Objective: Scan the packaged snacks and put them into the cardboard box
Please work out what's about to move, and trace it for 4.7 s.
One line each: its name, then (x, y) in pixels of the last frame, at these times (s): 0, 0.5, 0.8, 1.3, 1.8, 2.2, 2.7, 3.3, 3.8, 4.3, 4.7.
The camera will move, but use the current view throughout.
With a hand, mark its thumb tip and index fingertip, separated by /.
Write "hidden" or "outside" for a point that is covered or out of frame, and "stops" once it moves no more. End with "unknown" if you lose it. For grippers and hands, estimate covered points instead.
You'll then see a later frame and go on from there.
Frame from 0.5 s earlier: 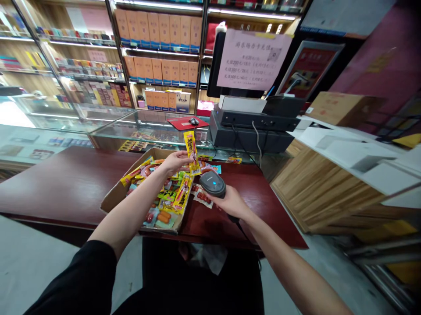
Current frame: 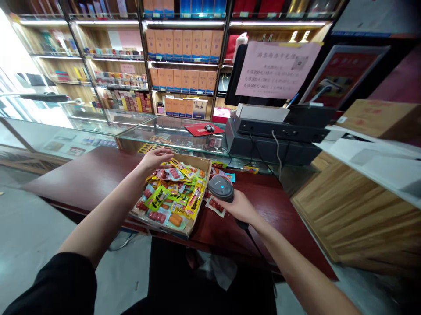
gray barcode scanner: (221, 187) (251, 189) (272, 192) (294, 197) (267, 194) (241, 189) (243, 196) (243, 197) (231, 190) (243, 199) (264, 212)
yellow-backed mini sausage pack: (251, 169) (251, 169) (251, 169) (253, 170) (240, 172) (219, 168) (219, 175) (219, 175) (185, 171) stops
left hand: (175, 156)/(172, 153) (228, 165)/(223, 162) (247, 171)/(243, 167) (248, 169)/(248, 168) (237, 177)/(238, 173) (222, 173)/(220, 171) (223, 175)/(219, 171) (223, 178)/(217, 172) (187, 158)/(183, 154) (222, 196)/(225, 190) (218, 210)/(223, 209)
right hand: (215, 200)/(214, 192) (245, 199)/(246, 198) (265, 200)/(266, 201) (287, 203)/(286, 197) (260, 202)/(260, 195) (233, 199)/(233, 193) (234, 205)/(235, 198) (235, 207)/(236, 200) (223, 202)/(224, 195) (235, 209)/(235, 205) (256, 221)/(256, 217)

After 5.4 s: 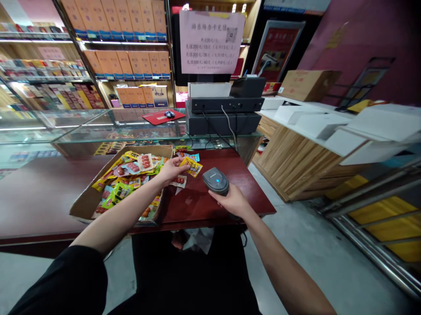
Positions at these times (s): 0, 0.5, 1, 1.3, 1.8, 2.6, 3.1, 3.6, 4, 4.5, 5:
gray barcode scanner: (216, 181) (213, 180) (207, 174) (193, 160) (208, 160) (226, 172) (225, 182) (226, 183) (213, 170) (162, 164) (165, 151)
yellow-backed mini sausage pack: (191, 166) (190, 165) (171, 150) (127, 154) hidden hidden hidden hidden hidden hidden hidden
yellow-backed mini sausage pack: (179, 181) (179, 181) (179, 181) (179, 181) (179, 181) (192, 173) (201, 168) (204, 169) (181, 157) (137, 177) (137, 177)
left hand: (193, 167)/(190, 164) (191, 167)/(185, 164) (172, 151)/(167, 149) (132, 137)/(128, 136) (184, 155)/(183, 153) (192, 176)/(193, 174) (207, 168)/(204, 166) (207, 170)/(203, 165) (183, 156)/(178, 154) (129, 157)/(127, 159) (131, 146)/(127, 150)
right hand: (209, 191)/(211, 187) (207, 190)/(209, 186) (200, 185)/(206, 188) (186, 172)/(194, 175) (201, 170)/(206, 172) (220, 181)/(221, 180) (219, 191)/(219, 190) (221, 193)/(222, 192) (207, 182)/(210, 181) (156, 174)/(157, 170) (161, 157)/(161, 159)

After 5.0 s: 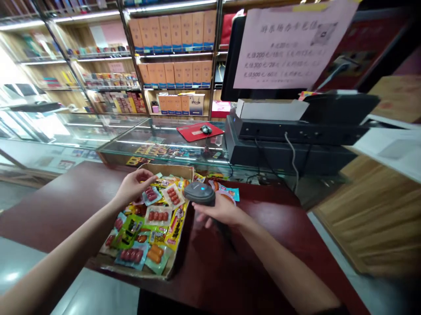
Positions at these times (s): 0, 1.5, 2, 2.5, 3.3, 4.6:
gray barcode scanner: (199, 193) (229, 185) (227, 186) (225, 187) (233, 183) (265, 181)
yellow-backed mini sausage pack: hidden (194, 179) (191, 176) (193, 178) (123, 206) (123, 206)
left hand: (160, 179)/(154, 180) (197, 180)/(192, 176) (193, 178)/(186, 176) (196, 181)/(188, 178) (117, 182)/(114, 184) (230, 194)/(231, 188)
right hand: (194, 207)/(192, 202) (228, 200)/(221, 197) unknown

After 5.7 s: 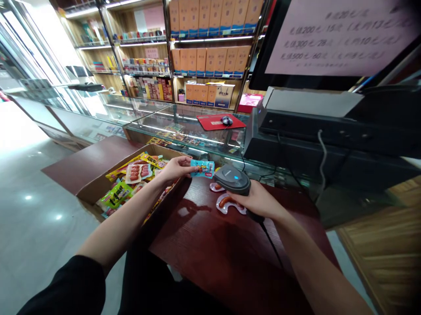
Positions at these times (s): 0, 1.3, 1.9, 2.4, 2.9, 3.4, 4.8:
gray barcode scanner: (233, 179) (269, 173) (283, 174) (257, 178) (234, 181) (236, 182) (244, 180)
blue snack packet: (203, 168) (151, 170) stops
green snack packet: hidden (232, 173) (233, 171) (214, 175) (208, 171) (209, 169) hidden
left hand: (201, 169)/(194, 166) (211, 163)/(205, 161) (230, 177)/(231, 172) (212, 176)/(210, 176) (210, 173)/(208, 170) (210, 171)/(207, 166) (187, 159)/(185, 156)
right hand: (227, 193)/(223, 186) (260, 190)/(261, 191) (277, 191)/(276, 189) (254, 193)/(251, 187) (230, 194)/(226, 183) (231, 195)/(227, 183) (239, 195)/(236, 186)

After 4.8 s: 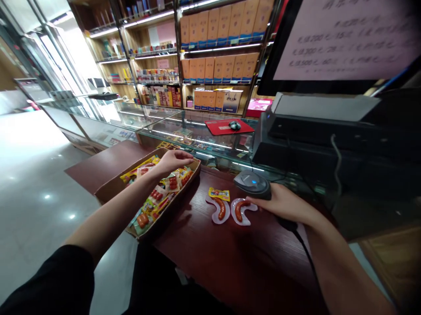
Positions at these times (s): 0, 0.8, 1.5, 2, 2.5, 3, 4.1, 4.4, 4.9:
gray barcode scanner: (253, 184) (269, 184) (258, 185) (258, 185) (249, 188) (252, 188) (287, 185) (284, 183) (272, 184)
small yellow snack packet: (219, 194) (221, 194) (224, 180) (224, 178) (178, 154) hidden hidden hidden hidden
curved sausage pack with red back: (240, 211) (240, 211) (240, 211) (240, 211) (240, 211) (240, 211) (244, 210) (237, 184) (234, 174)
left hand: (196, 162)/(194, 159) (218, 193)/(212, 187) (225, 180)/(222, 174) (224, 178)/(221, 173) (176, 148)/(173, 146) (183, 156)/(181, 154) (250, 227)/(254, 208) (237, 190)/(234, 188) (229, 174)/(224, 172)
right hand: (248, 198)/(244, 189) (265, 201)/(258, 189) (256, 202)/(252, 192) (256, 201)/(253, 193) (246, 203)/(242, 191) (247, 203)/(243, 192) (283, 203)/(280, 197) (280, 202)/(274, 192) (269, 200)/(265, 191)

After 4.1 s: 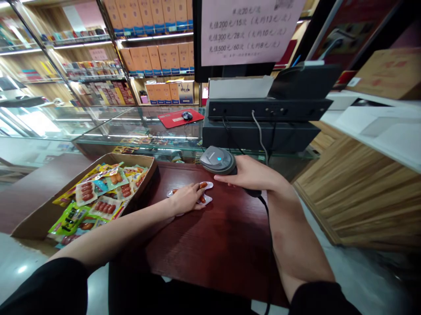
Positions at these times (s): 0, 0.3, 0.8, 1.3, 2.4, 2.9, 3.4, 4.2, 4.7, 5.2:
gray barcode scanner: (218, 161) (217, 160) (211, 163) (210, 162) (203, 161) (218, 159) (213, 161) (204, 168) (198, 169) (67, 230)
curved sausage pack with red back: (203, 192) (192, 171) (186, 162) (186, 161) hidden hidden hidden hidden hidden hidden
curved sausage pack with red back: (174, 192) (174, 192) (174, 192) (174, 192) (174, 192) (182, 200) (181, 189) (180, 171) (130, 156) hidden
left hand: (207, 206)/(210, 188) (189, 176)/(188, 176) (179, 163)/(175, 163) (178, 162)/(176, 161) (150, 166)/(150, 164) (177, 191)/(186, 188) unknown
right hand: (216, 178)/(216, 173) (215, 178)/(213, 170) (209, 178)/(209, 171) (209, 178)/(209, 171) (197, 178)/(205, 178) (215, 176)/(214, 170) (210, 178)/(208, 168) (202, 183)/(201, 175) (193, 185)/(194, 179) (75, 266)/(74, 227)

